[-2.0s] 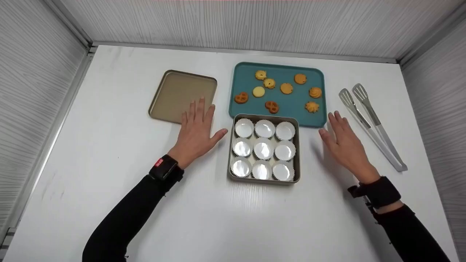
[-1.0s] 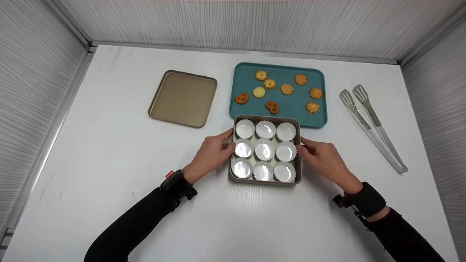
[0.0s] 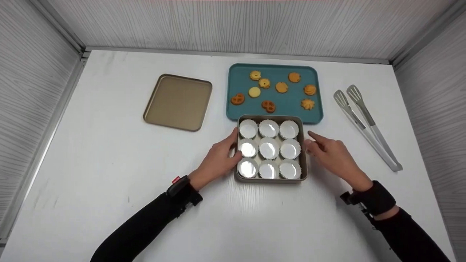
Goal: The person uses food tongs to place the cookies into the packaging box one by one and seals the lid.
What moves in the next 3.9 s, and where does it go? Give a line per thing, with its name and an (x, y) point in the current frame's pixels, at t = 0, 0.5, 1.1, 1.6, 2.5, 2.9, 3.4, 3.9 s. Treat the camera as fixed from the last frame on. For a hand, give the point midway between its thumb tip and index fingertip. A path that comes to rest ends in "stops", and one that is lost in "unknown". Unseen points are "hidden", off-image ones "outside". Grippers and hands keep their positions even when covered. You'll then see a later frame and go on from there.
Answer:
metal food tongs: (368, 125) (366, 124) (367, 126) (368, 126) (345, 128) (343, 128) stops
right hand: (305, 132) (359, 116) (363, 123) (363, 121) (338, 126) (335, 124) stops

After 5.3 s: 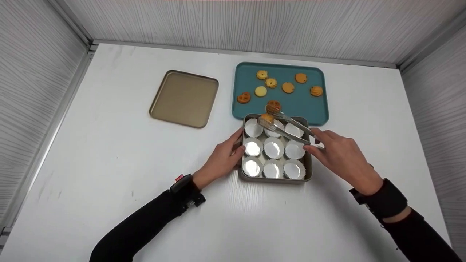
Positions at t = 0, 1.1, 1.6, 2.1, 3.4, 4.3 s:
metal food tongs: (306, 137) (292, 139) (293, 138) (318, 116) (306, 95) (308, 100)
star-shaped orange cookie: (267, 119) (254, 127) (252, 131) stops
right hand: (304, 137) (290, 139) (291, 136) (317, 114) (302, 94) (305, 101)

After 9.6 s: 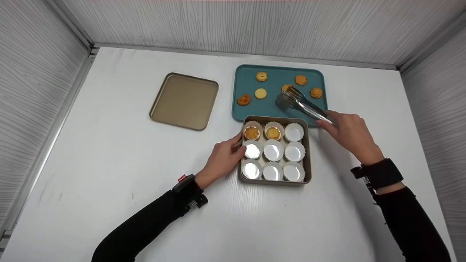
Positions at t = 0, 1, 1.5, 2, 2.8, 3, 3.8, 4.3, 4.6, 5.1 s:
metal food tongs: (320, 116) (341, 137) (344, 146) (341, 144) (335, 142) (336, 143) (346, 119) (349, 112) (346, 114) (342, 114)
brown pretzel cookie: (285, 99) (295, 114) (298, 129) (296, 131) (292, 134) stops
right hand: (317, 117) (337, 140) (342, 146) (341, 144) (335, 141) (335, 142) (344, 117) (347, 114) (343, 115) (339, 115)

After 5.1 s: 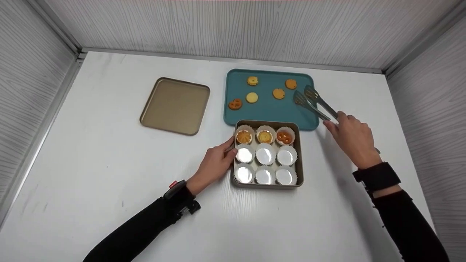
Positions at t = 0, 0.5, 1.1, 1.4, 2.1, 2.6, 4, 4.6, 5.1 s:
metal food tongs: (332, 117) (329, 120) (331, 120) (332, 120) (330, 128) (319, 141) (288, 159) (288, 159) (298, 146)
round orange swirl cookie: (307, 95) (303, 96) (304, 96) (304, 96) (298, 101) (282, 116) (245, 152) stops
right hand: (329, 118) (326, 119) (326, 122) (326, 123) (326, 130) (316, 143) (285, 160) (285, 159) (296, 145)

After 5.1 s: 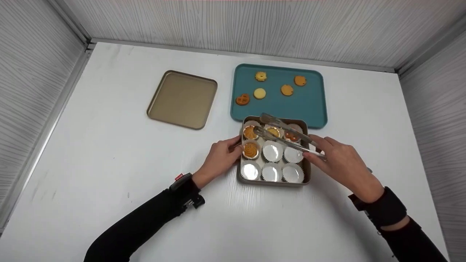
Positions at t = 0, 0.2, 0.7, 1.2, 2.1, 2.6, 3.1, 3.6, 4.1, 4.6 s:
metal food tongs: (306, 144) (310, 137) (315, 114) (307, 92) (296, 89) (295, 90) (298, 92) (304, 100) (311, 114) (316, 128)
yellow flower cookie with dark center: (261, 76) (261, 76) (261, 76) (261, 76) (261, 76) (263, 74) (265, 75) (267, 81) (271, 93) (273, 107)
right hand: (303, 143) (309, 133) (314, 113) (308, 92) (294, 91) (292, 93) (295, 95) (301, 102) (310, 118) (315, 130)

